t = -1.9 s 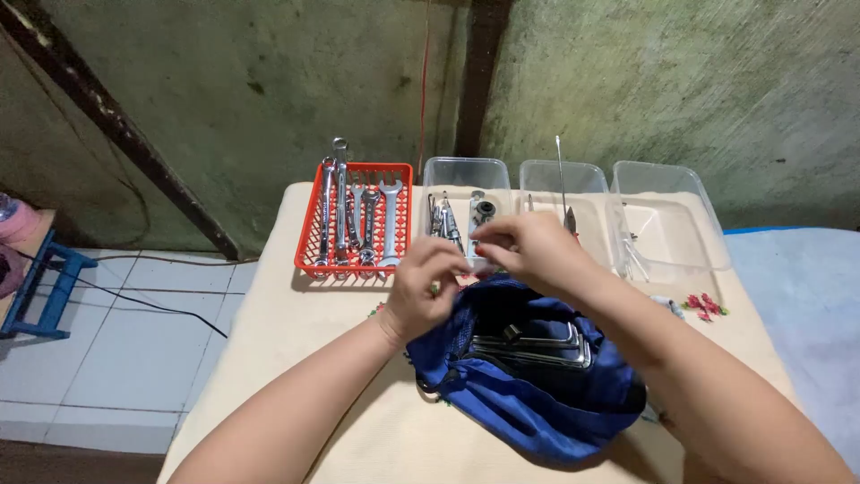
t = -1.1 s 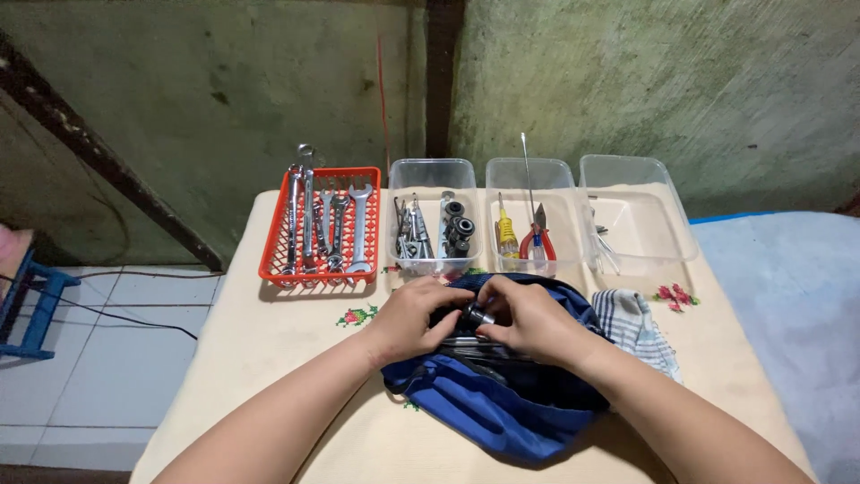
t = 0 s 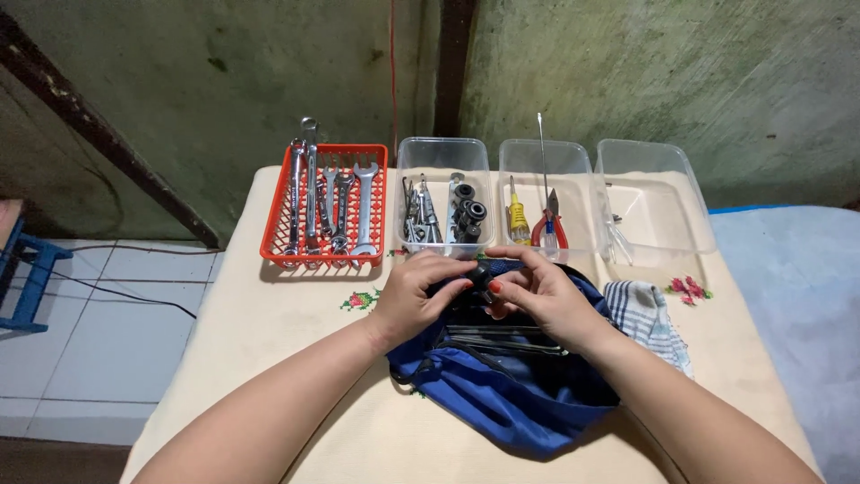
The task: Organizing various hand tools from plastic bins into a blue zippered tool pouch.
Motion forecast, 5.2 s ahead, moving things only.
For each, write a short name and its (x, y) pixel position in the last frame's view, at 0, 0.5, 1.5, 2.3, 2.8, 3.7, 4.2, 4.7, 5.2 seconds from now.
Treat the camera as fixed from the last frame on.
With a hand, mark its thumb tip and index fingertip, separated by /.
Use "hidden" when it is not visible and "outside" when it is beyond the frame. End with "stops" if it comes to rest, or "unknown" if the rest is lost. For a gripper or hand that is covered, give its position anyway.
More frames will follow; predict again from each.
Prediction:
large dark metal socket: (481, 278) (484, 284) (484, 293) (476, 195) (469, 162) (461, 179) stops
left hand: (468, 279)/(475, 260) (471, 280)/(478, 269) (465, 282)/(480, 268) (435, 254)/(455, 205) (439, 245)/(444, 214) (439, 249)/(440, 216) (481, 327)/(493, 297) (464, 315)/(470, 296) (459, 309)/(469, 299)
right hand: (494, 286)/(490, 250) (486, 294)/(480, 268) (492, 273)/(492, 276) (470, 216)/(475, 177) (471, 172)/(459, 154) (477, 168)/(464, 173) (509, 268)/(492, 260) (502, 311)/(486, 292) (493, 307)/(480, 294)

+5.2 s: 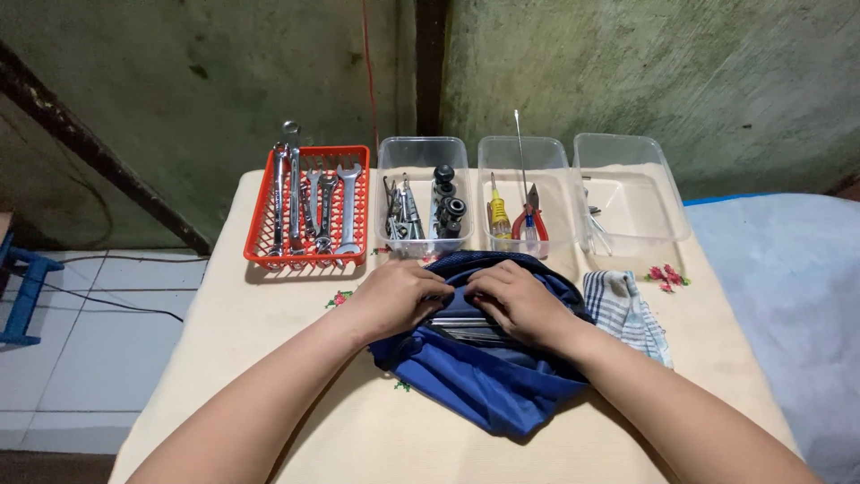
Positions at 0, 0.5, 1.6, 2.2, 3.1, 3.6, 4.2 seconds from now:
small dark metal bit: hidden hidden (495, 277) (418, 209) (399, 224) hidden hidden
left hand: (442, 304)/(451, 294) (442, 305)/(450, 294) (464, 284)/(473, 268) (379, 229)/(408, 211) (373, 227)/(390, 228) (446, 287)/(453, 277) (432, 305)/(433, 294)
right hand: (475, 301)/(462, 288) (483, 296)/(476, 287) (498, 289)/(500, 266) (425, 216)/(416, 194) (407, 227)/(403, 224) (460, 293)/(450, 288) (453, 301)/(450, 295)

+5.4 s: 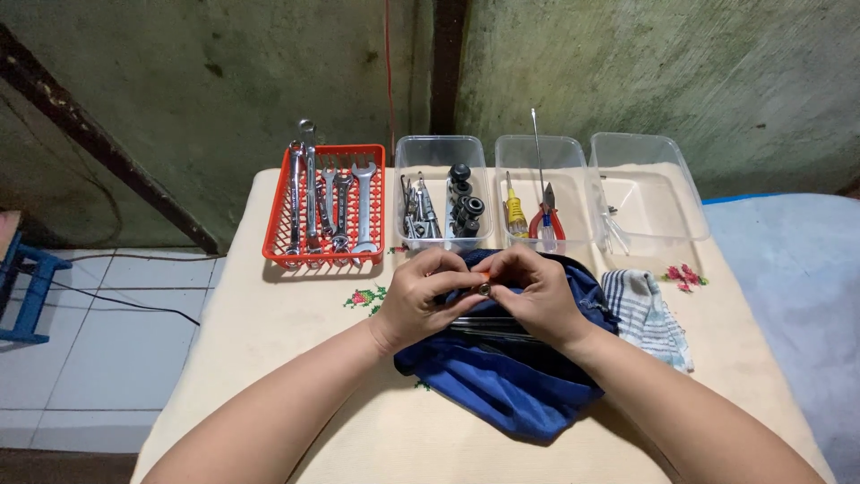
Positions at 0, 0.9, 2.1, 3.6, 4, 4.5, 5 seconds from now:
small silver socket: (484, 288) (483, 265) (421, 194) hidden hidden hidden hidden
long L-shaped hex key: hidden hidden hidden (503, 320) (509, 320) (510, 309) (521, 273)
left hand: (484, 293)/(485, 278) (472, 273)/(478, 257) (394, 215)/(408, 198) (479, 325)/(473, 314) (477, 322)/(475, 315) (480, 316)/(474, 311) (478, 307)/(478, 301)
right hand: (481, 286)/(490, 276) (483, 278)/(477, 246) (429, 191)/(425, 180) (542, 326)/(540, 321) (542, 330)/(543, 317) (544, 311)/(540, 309) (574, 248)/(571, 231)

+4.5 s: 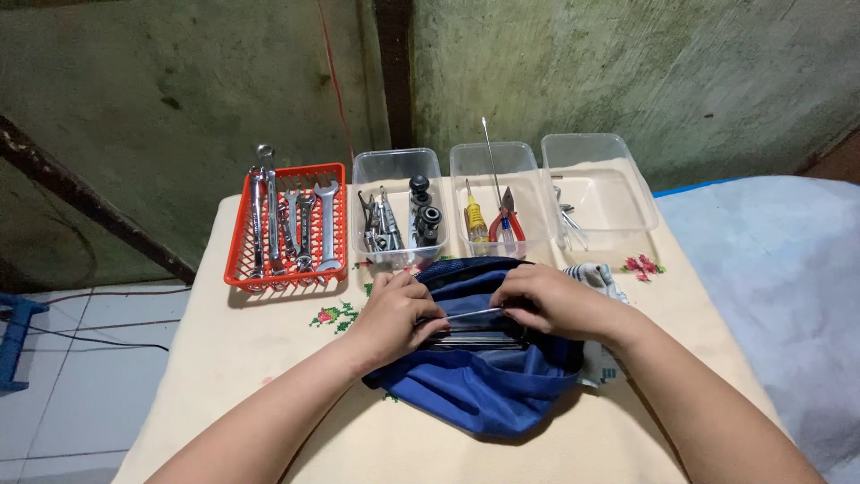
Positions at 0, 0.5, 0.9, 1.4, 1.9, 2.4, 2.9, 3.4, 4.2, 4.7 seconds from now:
long L-shaped hex key: (473, 313) (480, 276) (479, 269) (480, 273) (482, 272) (484, 270) (492, 267) (570, 165) (569, 175) (543, 186)
left hand: (446, 322)/(440, 318) (442, 314)/(442, 308) (454, 325)/(454, 319) (456, 332)/(455, 325) (453, 331)/(452, 324) (457, 328)/(455, 320) (463, 328)/(464, 317) (477, 344)/(490, 298) (528, 309)/(540, 272) (569, 293)/(571, 240)
right hand: (505, 312)/(501, 310) (528, 248)/(525, 232) (532, 242)/(515, 218) (529, 239)/(510, 216) (526, 243)/(509, 220) (528, 242)/(511, 220) (474, 285)/(461, 266) (562, 177)/(551, 154) (570, 177)/(562, 170) (545, 210)/(544, 205)

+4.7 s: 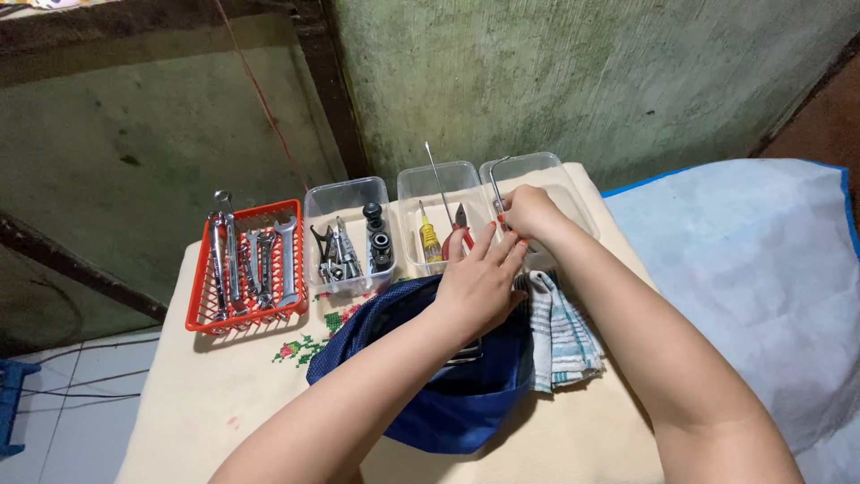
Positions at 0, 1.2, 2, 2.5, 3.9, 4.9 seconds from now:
chrome combination wrench: hidden hidden hidden (414, 368) (426, 312) (412, 299)
blue zippered tool pouch: (433, 367) (428, 364) (426, 351) (423, 351) (433, 356) (433, 356)
left hand: (524, 298)/(520, 247) (419, 415)/(418, 329) (398, 373)/(392, 363) (393, 460)/(401, 397) (383, 348)/(385, 319) (340, 310)/(327, 281)
right hand: (503, 218)/(504, 214) (445, 413)/(411, 316) (442, 391)/(407, 316) (451, 396)/(450, 372) (482, 272)/(467, 273) (471, 300)/(463, 290)

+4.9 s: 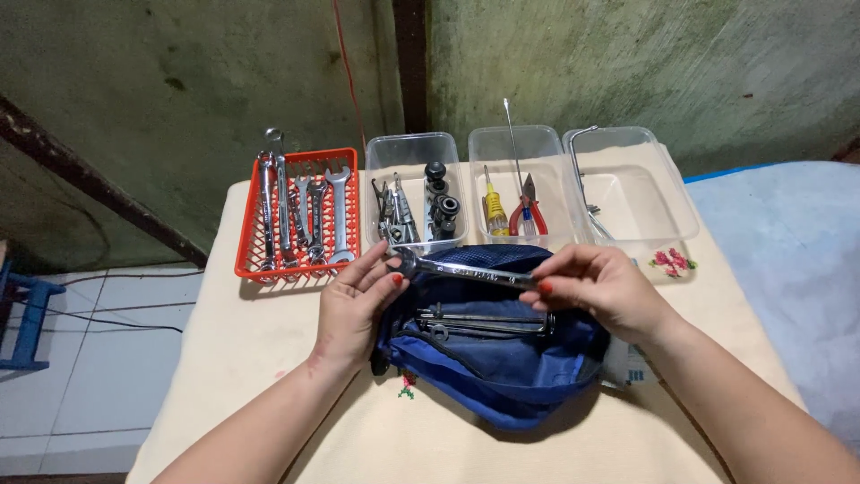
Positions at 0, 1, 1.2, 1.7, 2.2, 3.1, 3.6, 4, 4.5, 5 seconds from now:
chrome combination wrench: (477, 274) (467, 296) (466, 295) (468, 309) (428, 310) (320, 187) (330, 196) (326, 199) (317, 212) (317, 212)
left hand: (398, 277)/(383, 243) (383, 274)/(395, 244) (393, 276)/(396, 245) (391, 274)/(395, 245) (350, 247)/(352, 232) (300, 235)/(302, 215) (325, 258)/(328, 245) (333, 253)/(332, 256) (339, 247)/(343, 249) (407, 298)/(426, 287)
right hand: (544, 284)/(535, 271) (518, 309)/(491, 291) (517, 304)/(491, 290) (509, 322)/(479, 313) (432, 327)/(419, 329) (310, 218)/(321, 209) (322, 225)/(346, 188) (319, 224)/(332, 199) (324, 223)/(317, 196) (459, 268)/(442, 262)

